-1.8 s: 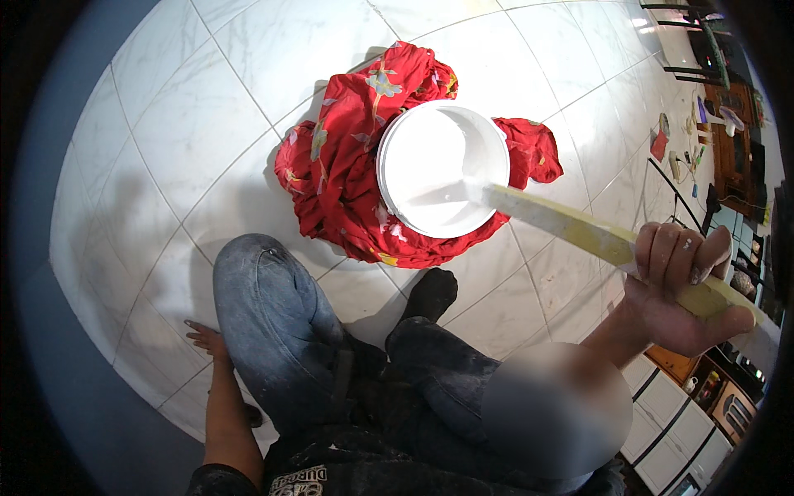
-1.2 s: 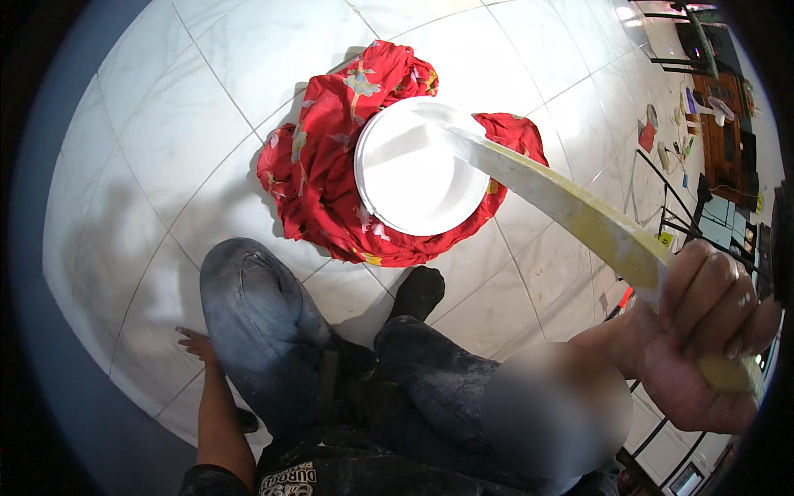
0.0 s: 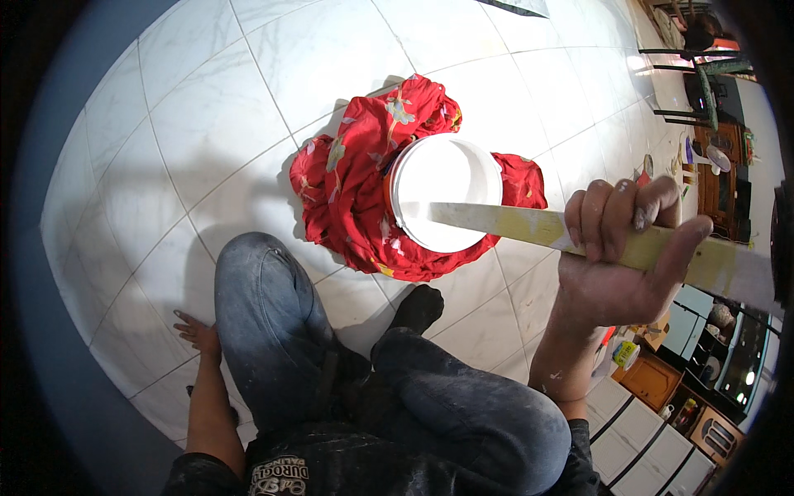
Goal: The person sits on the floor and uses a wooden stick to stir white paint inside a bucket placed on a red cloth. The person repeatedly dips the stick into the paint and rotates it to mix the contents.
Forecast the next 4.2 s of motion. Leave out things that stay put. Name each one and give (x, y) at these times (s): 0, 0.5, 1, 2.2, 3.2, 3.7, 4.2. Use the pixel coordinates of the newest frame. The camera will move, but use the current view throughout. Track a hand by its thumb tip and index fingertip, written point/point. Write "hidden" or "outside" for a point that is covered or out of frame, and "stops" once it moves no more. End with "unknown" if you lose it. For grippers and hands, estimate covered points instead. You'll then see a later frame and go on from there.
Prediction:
long yellow and white wooden stick: (546, 228) (548, 219) (572, 211) (575, 226) (557, 217) (552, 212) (562, 225)
right hand: (708, 233)/(645, 228) (685, 186)/(631, 206) (674, 184)/(650, 216) (682, 191)/(653, 222) (689, 217)/(655, 223) (696, 203)/(651, 206) (694, 203)/(653, 204)

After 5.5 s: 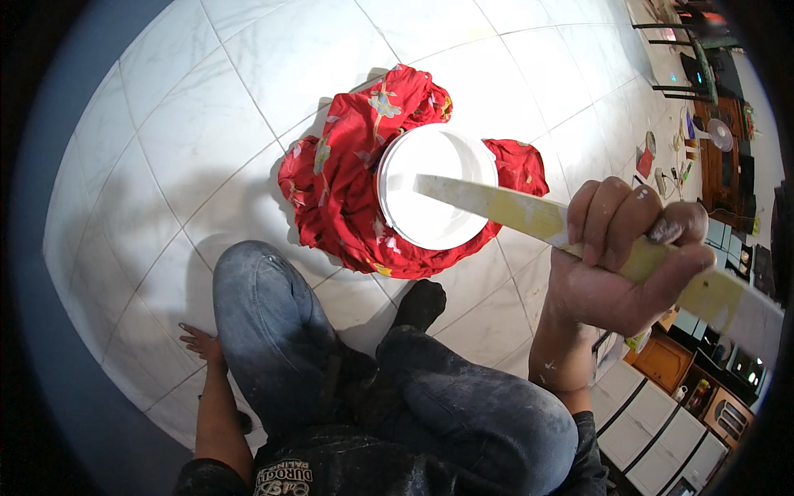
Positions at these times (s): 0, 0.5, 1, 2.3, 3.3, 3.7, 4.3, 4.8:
long yellow and white wooden stick: (548, 222) (593, 224) (574, 224) (610, 263) (615, 217) (670, 239) (750, 362) (643, 419)
left hand: (222, 324)/(181, 324) (218, 326)/(182, 325) (214, 322)/(178, 324) (223, 324)/(182, 324) (222, 256)/(181, 261) (226, 218)/(176, 265) (251, 203)/(231, 177) (604, 340)/(586, 336)
right hand: (711, 249)/(656, 234) (720, 279)/(685, 258) (665, 240)/(640, 234) unknown

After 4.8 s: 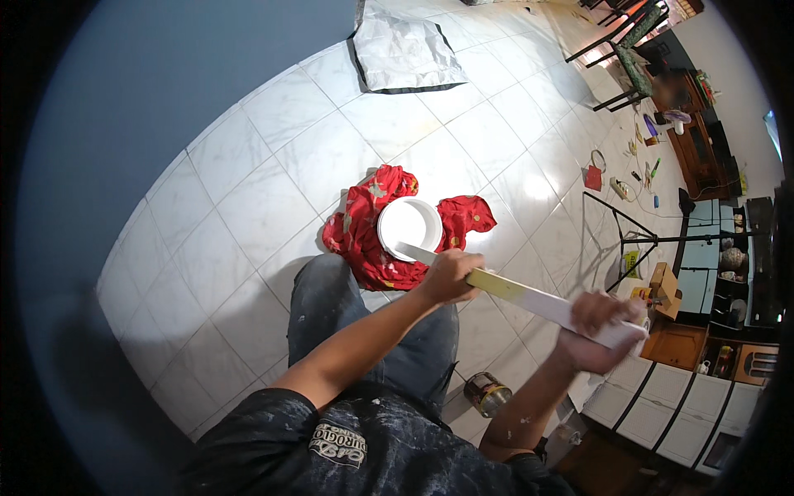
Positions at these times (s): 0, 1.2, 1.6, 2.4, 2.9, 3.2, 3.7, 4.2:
long yellow and white wooden stick: (494, 285) (503, 297) (493, 275) (501, 279) (466, 285) (461, 267) (459, 266) (450, 260)
left hand: (491, 273)/(478, 272) (505, 288)/(490, 283) (490, 265)/(483, 259) (503, 269)/(492, 262) (459, 276)/(455, 270) (470, 254)/(459, 252) (455, 253)/(443, 254) (453, 256)/(446, 255)
right hand: (647, 334)/(620, 317) (639, 386)/(638, 371) (572, 329)/(574, 322) (600, 379)/(599, 361) (549, 346)/(549, 339) (507, 319)/(519, 325) (548, 281)/(547, 291) (520, 237)/(519, 254)

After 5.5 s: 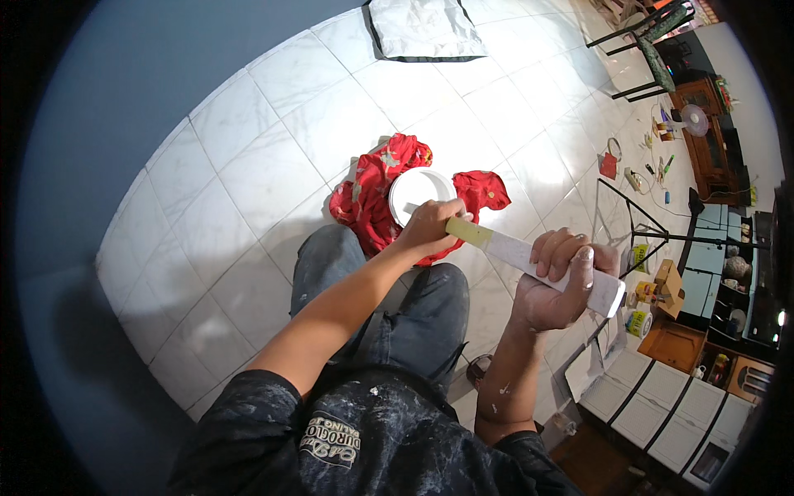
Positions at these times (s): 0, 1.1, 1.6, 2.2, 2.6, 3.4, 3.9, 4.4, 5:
long yellow and white wooden stick: (473, 234) (468, 234) (463, 230) (480, 230) (490, 237) (514, 291) (535, 310) (568, 329) (583, 352)
left hand: (473, 217)/(460, 220) (472, 229)/(469, 224) (470, 222)/(468, 217) (484, 211)/(484, 209) (485, 220)/(478, 216) (483, 265)/(484, 258) (511, 286)/(516, 283) (545, 297)/(548, 293) (566, 305)/(562, 300)
right hand: (585, 248)/(577, 258) (565, 207)/(559, 222) (524, 224)/(527, 237) (568, 243)/(562, 252) (592, 288)/(582, 283) (601, 356)/(598, 349) (628, 393)/(624, 384) (658, 436)/(657, 425) unknown

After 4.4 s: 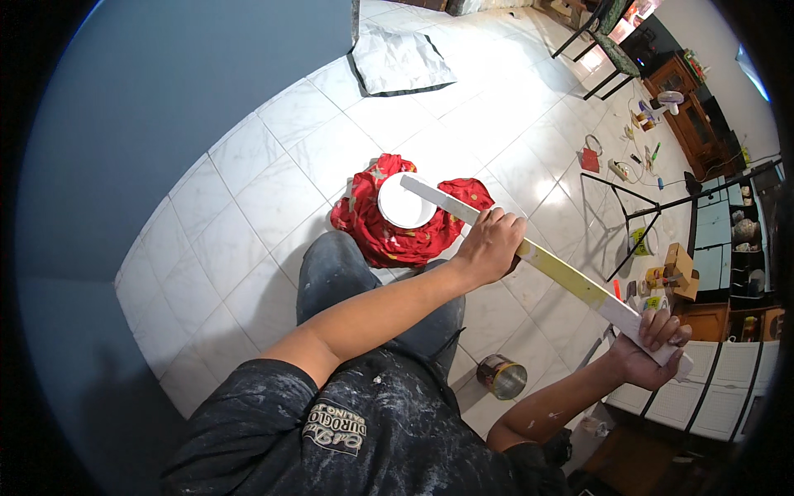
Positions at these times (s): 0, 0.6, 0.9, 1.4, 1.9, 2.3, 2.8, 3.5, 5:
long yellow and white wooden stick: (533, 254) (529, 236) (489, 208) (431, 203) (462, 228) (467, 211) (432, 226) (474, 236) (467, 234)
left hand: (511, 240)/(512, 236) (517, 224)/(510, 216) (485, 202)/(476, 195) (449, 211)/(439, 209) (457, 223)/(457, 220) (468, 208)/(466, 204) (434, 218)/(429, 217) (463, 227)/(465, 223) (459, 224)/(460, 222)

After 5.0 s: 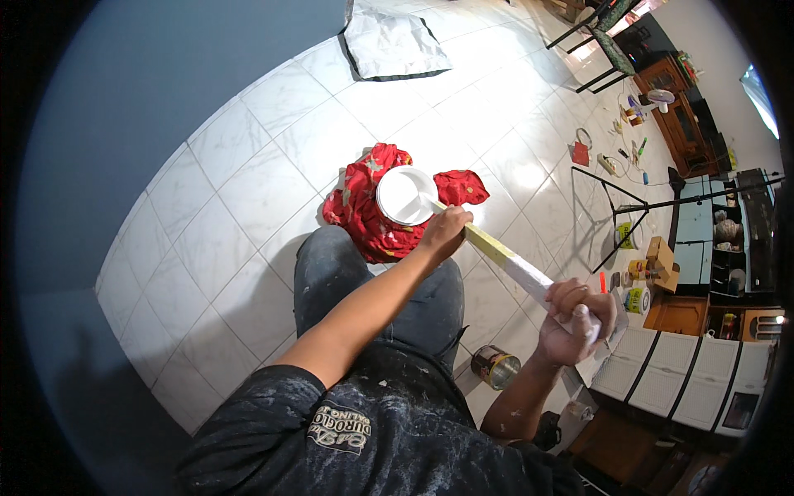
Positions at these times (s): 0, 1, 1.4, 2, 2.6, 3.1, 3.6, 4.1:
long yellow and white wooden stick: (485, 244) (478, 238) (460, 241) (484, 235) (475, 243) (469, 232) (458, 233) (466, 231)
left hand: (467, 225)/(468, 223) (459, 220)/(459, 222) (430, 224)/(430, 226) (466, 223)/(464, 220) (448, 227)/(448, 224) (457, 223)/(449, 220) (433, 221)/(432, 215) (445, 230)/(439, 224)
right hand: (582, 308)/(580, 311) (562, 302)/(565, 306) (563, 273)/(561, 280) (582, 290)/(580, 295) (594, 303)/(590, 306) (532, 270)/(537, 279) (548, 266)/(546, 274) (555, 238)/(556, 249)

